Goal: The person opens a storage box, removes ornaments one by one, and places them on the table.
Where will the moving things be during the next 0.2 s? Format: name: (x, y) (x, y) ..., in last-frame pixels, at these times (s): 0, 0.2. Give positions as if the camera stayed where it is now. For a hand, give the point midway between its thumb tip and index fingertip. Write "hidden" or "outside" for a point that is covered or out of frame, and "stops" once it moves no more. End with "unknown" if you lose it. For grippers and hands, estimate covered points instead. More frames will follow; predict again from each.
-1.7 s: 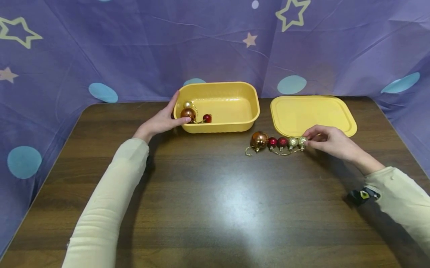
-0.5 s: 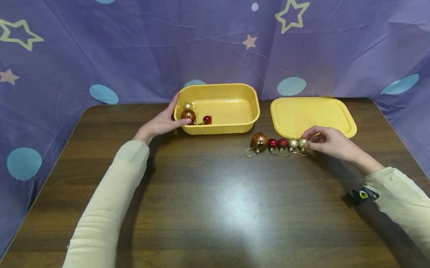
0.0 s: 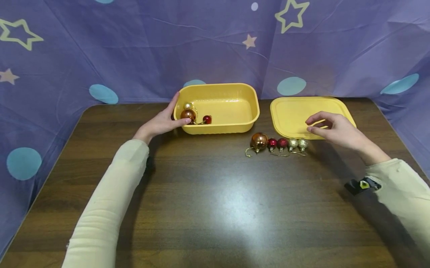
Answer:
right hand: (302, 127) (291, 120)

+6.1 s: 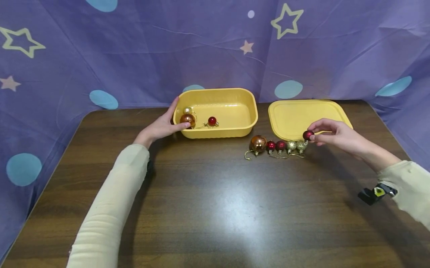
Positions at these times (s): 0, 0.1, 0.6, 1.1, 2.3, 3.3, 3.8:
small dark red ball ornament: (308, 136) (310, 137) (314, 142) (313, 144) stops
right hand: (304, 135) (306, 136) (310, 141) (309, 143) (311, 141) (283, 114) (262, 108)

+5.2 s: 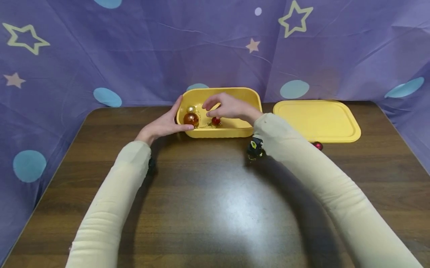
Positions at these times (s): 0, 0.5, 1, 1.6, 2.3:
large copper ball ornament: (191, 120) (191, 120) (191, 120) (199, 109) (213, 106)
right hand: (201, 111) (192, 114) (188, 114) (195, 108) (209, 105)

